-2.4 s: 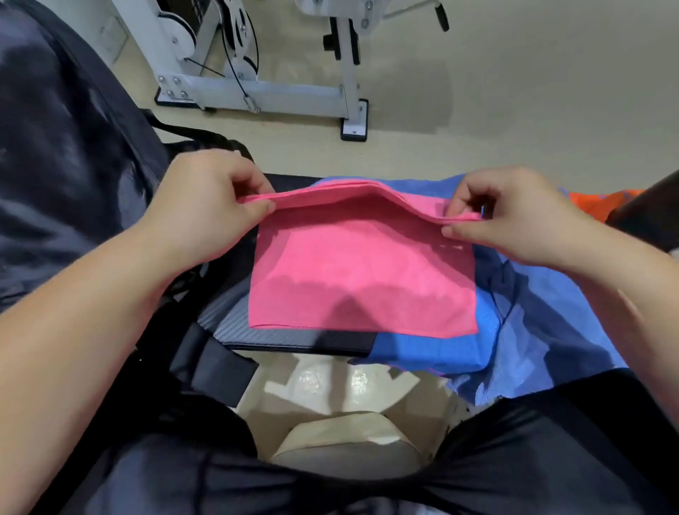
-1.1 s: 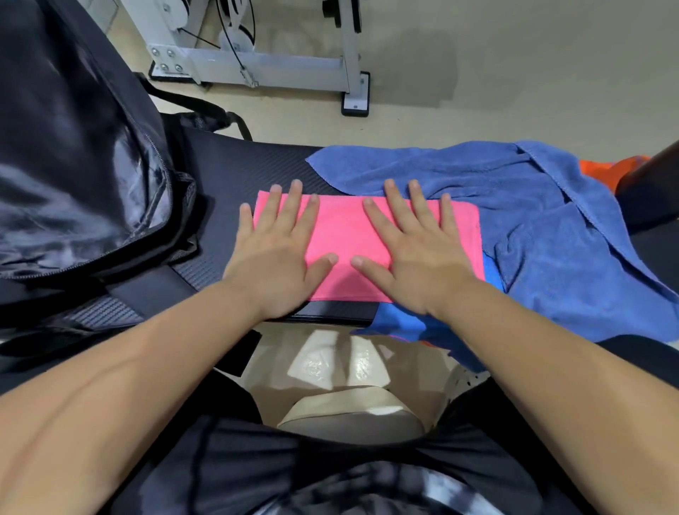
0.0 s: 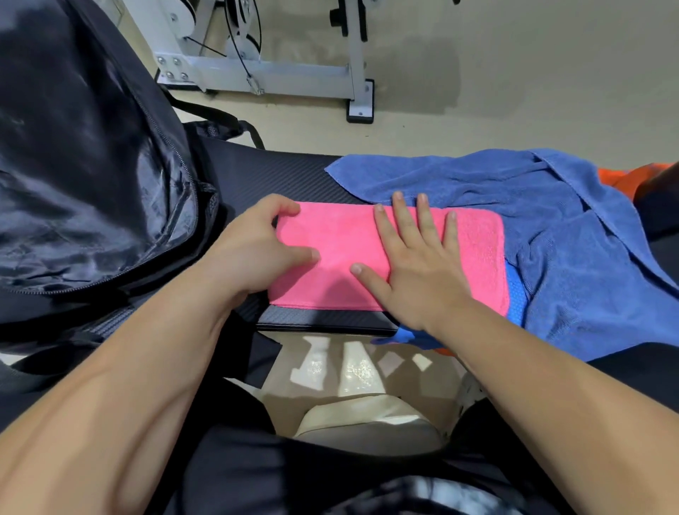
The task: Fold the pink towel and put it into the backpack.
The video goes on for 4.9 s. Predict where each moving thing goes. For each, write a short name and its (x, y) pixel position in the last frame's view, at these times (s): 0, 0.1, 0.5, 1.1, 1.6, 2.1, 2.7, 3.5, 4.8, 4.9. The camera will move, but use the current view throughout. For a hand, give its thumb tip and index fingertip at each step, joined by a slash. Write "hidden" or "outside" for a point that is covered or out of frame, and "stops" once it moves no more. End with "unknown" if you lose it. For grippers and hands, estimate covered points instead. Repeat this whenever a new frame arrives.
pink towel: (380, 257) (380, 257) (380, 259) (383, 260) (387, 257) (367, 251) (461, 279) (439, 262) (348, 257) (347, 256)
left hand: (321, 256)/(301, 208) (313, 248)/(296, 210) (307, 255)/(314, 221) (296, 256)/(299, 224) (299, 257)/(308, 210) (297, 254)/(302, 193) (480, 262)/(476, 247) (449, 271)/(419, 212) (342, 275)/(330, 201) (341, 271)/(325, 211)
right hand: (354, 261)/(382, 203) (356, 262)/(384, 203) (357, 261)/(384, 205) (357, 261)/(384, 204) (364, 269)/(398, 213) (346, 253)/(370, 212) (473, 250)/(484, 240) (460, 257)/(455, 236) (370, 262)/(368, 197) (368, 263)/(365, 202)

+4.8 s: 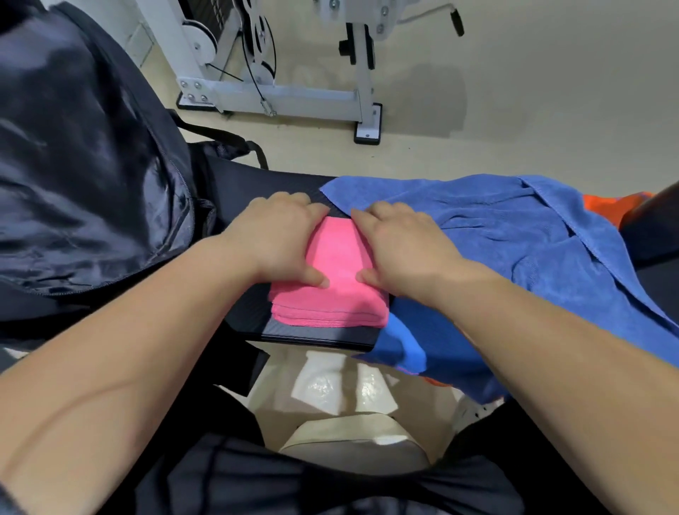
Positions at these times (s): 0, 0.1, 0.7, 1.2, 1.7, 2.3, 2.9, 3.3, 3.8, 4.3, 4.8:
pink towel: (334, 272) (334, 271) (352, 244) (356, 262) (363, 257) (367, 262) (298, 224) outside outside outside (150, 62)
black backpack: (90, 181) (90, 181) (90, 181) (90, 181) (90, 181) (90, 181) (90, 181) (90, 181) outside outside (128, 112)
left hand: (327, 288)/(321, 218) (325, 285)/(315, 227) (318, 224)/(318, 212) (340, 331)/(331, 252) (364, 271)/(367, 226) (366, 267)/(367, 215) (290, 230)/(317, 152) outside outside outside (156, 59)/outside
right hand: (355, 277)/(355, 215) (353, 278)/(354, 220) (387, 232)/(388, 217) (376, 325)/(382, 251) (390, 273)/(377, 248) (375, 264)/(392, 245) (300, 174)/(316, 130) (95, 112)/(46, 46) (1, 126)/outside (162, 135)/(150, 90) (323, 231)/(342, 186)

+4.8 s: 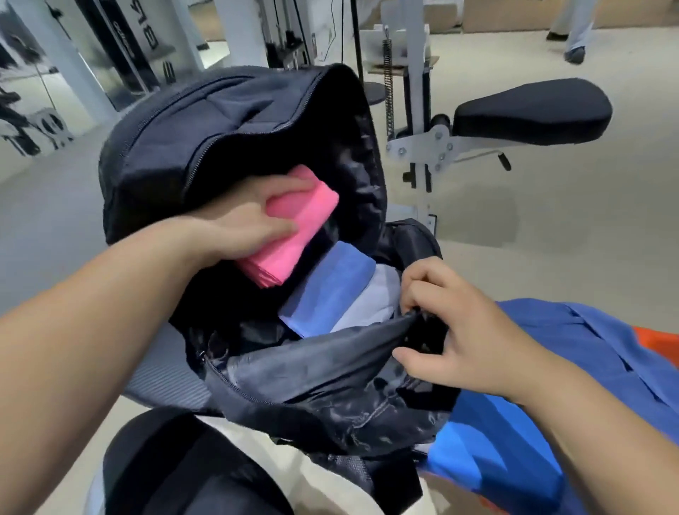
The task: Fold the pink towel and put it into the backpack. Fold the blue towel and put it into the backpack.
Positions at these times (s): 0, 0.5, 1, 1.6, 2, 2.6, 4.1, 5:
pink towel: (294, 225) (374, 299) (371, 307) (376, 294) (367, 278) hidden hidden hidden
blue towel: (589, 345) (589, 345) (589, 345) (589, 345) (589, 345) (589, 345) (647, 401) (661, 429)
black backpack: (271, 250) (276, 251) (276, 257) (273, 261) (269, 261) (132, 222) (375, 332) (375, 332)
left hand: (300, 226)/(317, 180) (378, 309)/(388, 262) (368, 326)/(388, 280) (374, 299)/(397, 254) (371, 350)/(403, 273) (204, 267)/(219, 207) (463, 344)/(471, 334) (544, 379)/(557, 348)
right hand: (398, 352)/(414, 321) (415, 358)/(426, 331) (425, 371)/(435, 341) (394, 354)/(400, 297) (347, 371)/(423, 263) (245, 302)/(274, 214) (559, 365)/(583, 345) (577, 380)/(546, 368)

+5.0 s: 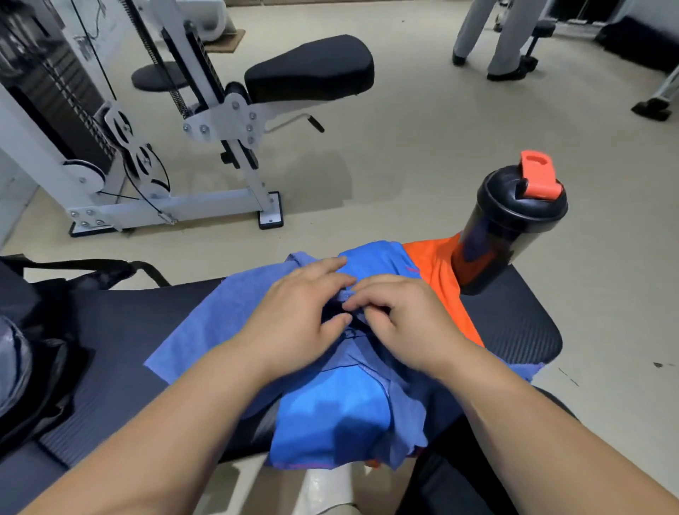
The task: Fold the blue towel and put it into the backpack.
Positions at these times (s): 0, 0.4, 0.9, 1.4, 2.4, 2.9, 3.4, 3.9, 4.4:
blue towel: (345, 340) (355, 341) (290, 371) (156, 454) (268, 346) (225, 358) (226, 354) (185, 347) (140, 371)
left hand: (348, 317)/(354, 283) (332, 288)/(313, 300) (239, 292)/(211, 312) (172, 368)/(139, 408) (291, 340)/(251, 290) (165, 319)/(157, 298) (140, 359)/(122, 374) (121, 298)/(129, 321) (108, 323)/(103, 336)
right hand: (373, 305)/(347, 305) (404, 310)/(400, 297) (399, 286)/(419, 304) (362, 301)/(395, 316) (328, 316)/(355, 259) (321, 310)/(340, 259) (238, 376)/(247, 307) (237, 371)/(247, 307) (236, 366)/(247, 307)

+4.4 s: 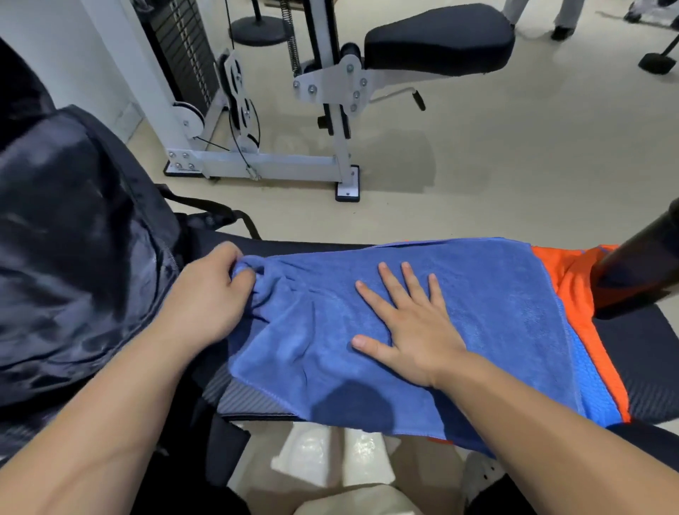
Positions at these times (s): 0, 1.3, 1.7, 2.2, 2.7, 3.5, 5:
blue towel: (398, 334) (406, 319) (390, 342) (383, 351) (350, 347) (347, 345) (419, 315)
left hand: (244, 266)/(240, 277) (254, 334)/(226, 329) (240, 338)/(253, 293) (248, 352)/(226, 352) (228, 341)/(191, 336) (266, 342)/(257, 343) (442, 369)/(459, 339)
right hand: (355, 336)/(361, 278) (264, 296)/(246, 260) (299, 264)/(300, 260) (299, 286)/(288, 256) (281, 262)/(285, 264) (258, 217)/(254, 217) (451, 273)/(440, 232)

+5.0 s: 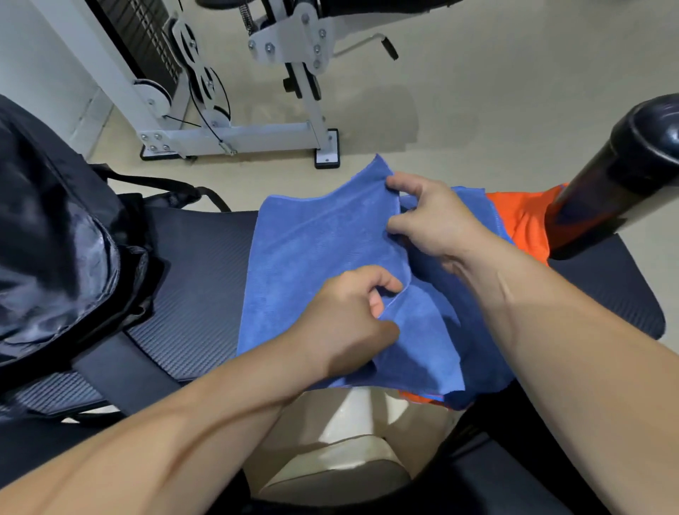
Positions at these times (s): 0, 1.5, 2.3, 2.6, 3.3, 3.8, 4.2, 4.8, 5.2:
blue towel: (361, 271) (298, 295) (291, 289) (298, 283) (319, 293) (337, 294) (324, 291) (325, 303) (324, 308)
left hand: (379, 321)/(396, 291) (252, 294)/(226, 304) (337, 371)/(332, 369) (343, 367)/(333, 361) (417, 387)/(415, 391) (348, 274)/(326, 239) (331, 271)/(296, 218) (266, 240)/(264, 219) (264, 242)/(253, 233)
right hand: (395, 226)/(382, 185) (264, 223)/(271, 216) (325, 243)/(340, 217) (344, 212)/(347, 191) (409, 260)/(415, 229) (384, 251)/(398, 206) (329, 305)/(363, 231) (385, 217)/(379, 213) (387, 217)/(383, 216)

